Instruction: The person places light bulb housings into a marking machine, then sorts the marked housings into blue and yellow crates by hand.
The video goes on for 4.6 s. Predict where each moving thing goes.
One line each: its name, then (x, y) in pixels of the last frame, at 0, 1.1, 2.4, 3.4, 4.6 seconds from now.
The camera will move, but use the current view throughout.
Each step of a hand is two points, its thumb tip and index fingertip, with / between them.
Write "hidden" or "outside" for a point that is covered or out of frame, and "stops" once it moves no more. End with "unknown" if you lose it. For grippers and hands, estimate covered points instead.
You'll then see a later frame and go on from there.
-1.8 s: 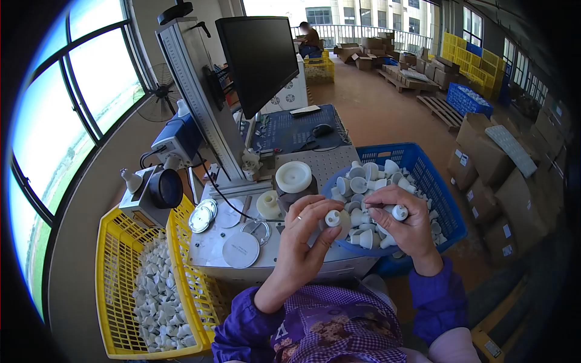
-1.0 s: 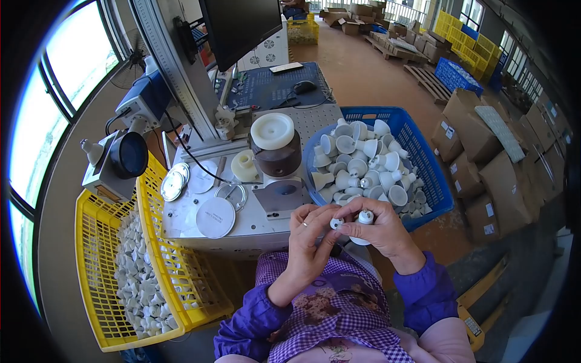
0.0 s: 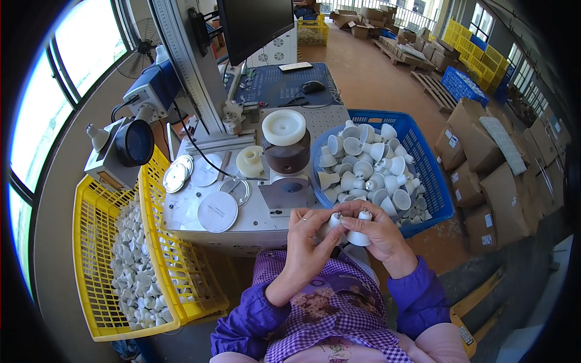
white bulb housing: (330, 227) (318, 231) (313, 229) (262, 244) (206, 248)
white bulb housing: (360, 230) (360, 234) (356, 230) (280, 121) (283, 119)
left hand: (341, 230)/(336, 213) (328, 231)/(319, 222) (327, 230)/(317, 221) (266, 238)/(258, 230) (203, 241)/(197, 236)
right hand: (345, 220)/(339, 210) (340, 229)/(337, 214) (341, 224)/(341, 215) (265, 113)/(269, 115) (354, 118)/(352, 113)

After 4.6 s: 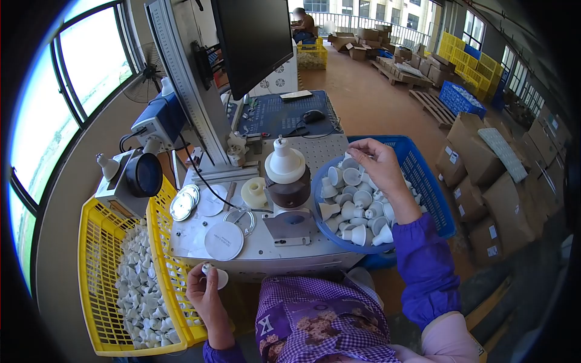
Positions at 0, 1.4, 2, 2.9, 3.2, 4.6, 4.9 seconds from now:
white bulb housing: (284, 158) (284, 158) (266, 150) (291, 251) (300, 258) (328, 285) (325, 287)
white bulb housing: hidden (357, 220) (334, 172) (286, 156) stops
white bulb housing: hidden hidden hidden hidden hidden (361, 227) (354, 216)
left hand: (211, 270)/(206, 265) (275, 232)/(268, 219) (277, 149)/(261, 138) (294, 249)/(288, 240) (302, 256)/(297, 247) (329, 282)/(327, 279) (328, 283)/(328, 280)
right hand: (351, 151)/(349, 147) (367, 219)/(360, 208) (338, 173)/(337, 157) (274, 156)/(287, 143) (269, 158)/(287, 151) (353, 235)/(353, 221) (349, 219)/(353, 208)

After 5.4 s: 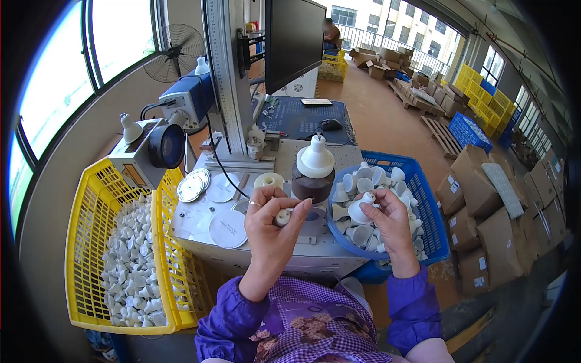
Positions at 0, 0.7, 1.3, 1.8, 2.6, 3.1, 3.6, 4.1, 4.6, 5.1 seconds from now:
white bulb housing: (282, 218) (252, 213) (312, 280) (321, 289) (326, 293) (327, 295) (309, 235) (295, 159) (194, 239) hidden
white bulb housing: (316, 153) (277, 200) (331, 276) (335, 289) (341, 292) (343, 294) (333, 227) (319, 161) (209, 219) (150, 255)
white bulb housing: (362, 209) (314, 153) (315, 153) (313, 155) (315, 154) (315, 154) (315, 154) (256, 182) (201, 210) (148, 270)
white bulb housing: hidden hidden hidden hidden (397, 198) (372, 207) (373, 200) (356, 157) (315, 153) (315, 153)
left hand: (306, 205)/(295, 201) (278, 198)/(268, 187) (331, 275)/(327, 266) (339, 285)/(335, 280) (342, 290)/(340, 285) (346, 292)/(344, 286) (338, 228)/(330, 213) (327, 158)/(314, 152) (203, 215)/(200, 220) (144, 252)/(143, 252)
right hand: (362, 205)/(364, 195) (308, 150)/(318, 142) (305, 149)/(320, 142) (317, 156)/(327, 142) (392, 204)/(396, 190) (373, 206)/(372, 194) (376, 198)/(373, 188) (359, 151)/(355, 144) (303, 147)/(321, 146) (304, 145)/(322, 143)

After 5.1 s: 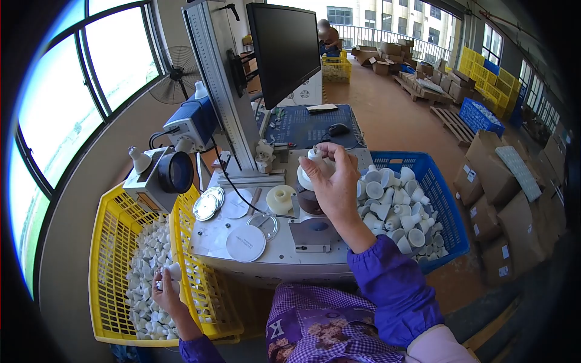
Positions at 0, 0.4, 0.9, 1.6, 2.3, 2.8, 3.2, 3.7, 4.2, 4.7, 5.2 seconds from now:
white bulb housing: (314, 165) (315, 165) (314, 168) (314, 168) (314, 168) (297, 172) (288, 227) (325, 266) (340, 289) (346, 293) (348, 294)
white bulb housing: hidden hidden hidden (398, 240) (391, 236) (352, 177) (313, 167) stops
left hand: (164, 271)/(163, 271) (162, 279)/(160, 280) (158, 282)/(156, 280) (160, 281)/(151, 276) (253, 232)/(244, 217) (304, 168)/(296, 159) (290, 226)/(285, 216) (329, 263)/(326, 256) (343, 285)/(342, 279) (349, 291)/(347, 285) (352, 292)/(350, 287)
right hand: (301, 160)/(320, 155) (304, 170)/(318, 160) (364, 217)/(378, 195) (404, 250)/(400, 236) (391, 237)/(392, 224) (352, 178)/(354, 164) (309, 166)/(314, 152) (308, 165)/(314, 153) (404, 190)/(407, 182) (399, 206)/(402, 199) (401, 200)/(398, 195)

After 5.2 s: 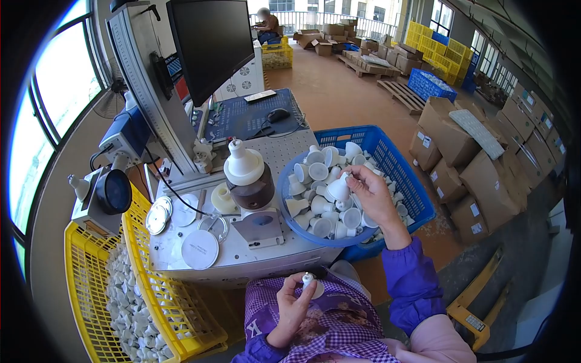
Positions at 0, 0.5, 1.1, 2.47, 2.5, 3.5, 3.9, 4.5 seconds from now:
white bulb housing: (311, 285) (305, 284) (223, 158) (280, 270) (281, 270) (296, 291) (295, 292) (284, 284)
white bulb housing: (242, 161) (242, 161) (243, 156) (296, 264) (298, 265) (312, 286) (313, 288) (304, 275)
white bulb housing: (340, 187) (336, 193) (281, 150) (245, 159) (245, 159) (240, 162) stops
white bulb housing: hidden hidden hidden hidden hidden (362, 199) (357, 198) (349, 188)
left hand: (314, 283)/(310, 277) (309, 280)/(307, 276) (235, 156)/(219, 150) (294, 263)/(289, 258) (296, 264)/(291, 259) (311, 284)/(308, 280) (312, 285)/(309, 282) (303, 276)/(298, 268)
right hand: (346, 179)/(343, 174) (340, 184)/(335, 183) (278, 136)/(273, 132) (236, 156)/(229, 144) (235, 155)/(229, 144) (371, 203)/(368, 193) (367, 203)/(365, 193) (352, 190)/(349, 180)

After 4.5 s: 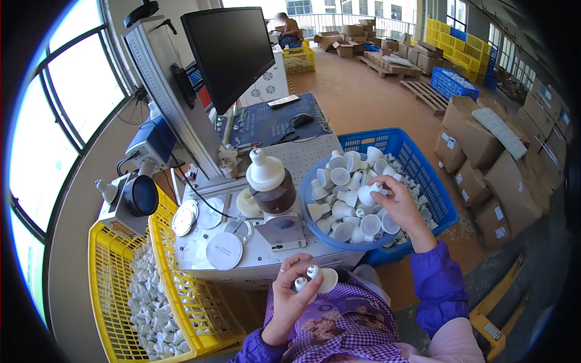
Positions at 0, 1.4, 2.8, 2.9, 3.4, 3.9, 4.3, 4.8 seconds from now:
white bulb housing: (302, 286) (230, 275) hidden hidden hidden hidden hidden hidden
white bulb housing: (322, 278) (251, 256) hidden hidden hidden hidden hidden hidden
white bulb housing: (263, 168) (250, 245) hidden hidden hidden hidden hidden hidden
white bulb housing: (369, 193) (262, 167) (263, 168) (263, 168) (263, 168) (263, 168) (260, 164) (271, 255)
white bulb housing: hidden hidden (399, 217) (398, 221) (401, 231) (399, 231) (322, 175) (260, 166)
left hand: (320, 279)/(316, 271) (240, 256)/(240, 247) (138, 298)/(136, 295) (140, 299)/(137, 297) (148, 300)/(141, 295) (226, 246)/(209, 231) (260, 157)/(252, 149) (269, 252)/(267, 243)
right hand: (372, 195)/(369, 185) (253, 165)/(260, 151) (390, 227)/(401, 212) (389, 231)/(399, 214) (394, 240)/(404, 225) (393, 233)/(399, 221) (319, 172)/(317, 161) (250, 165)/(256, 153)

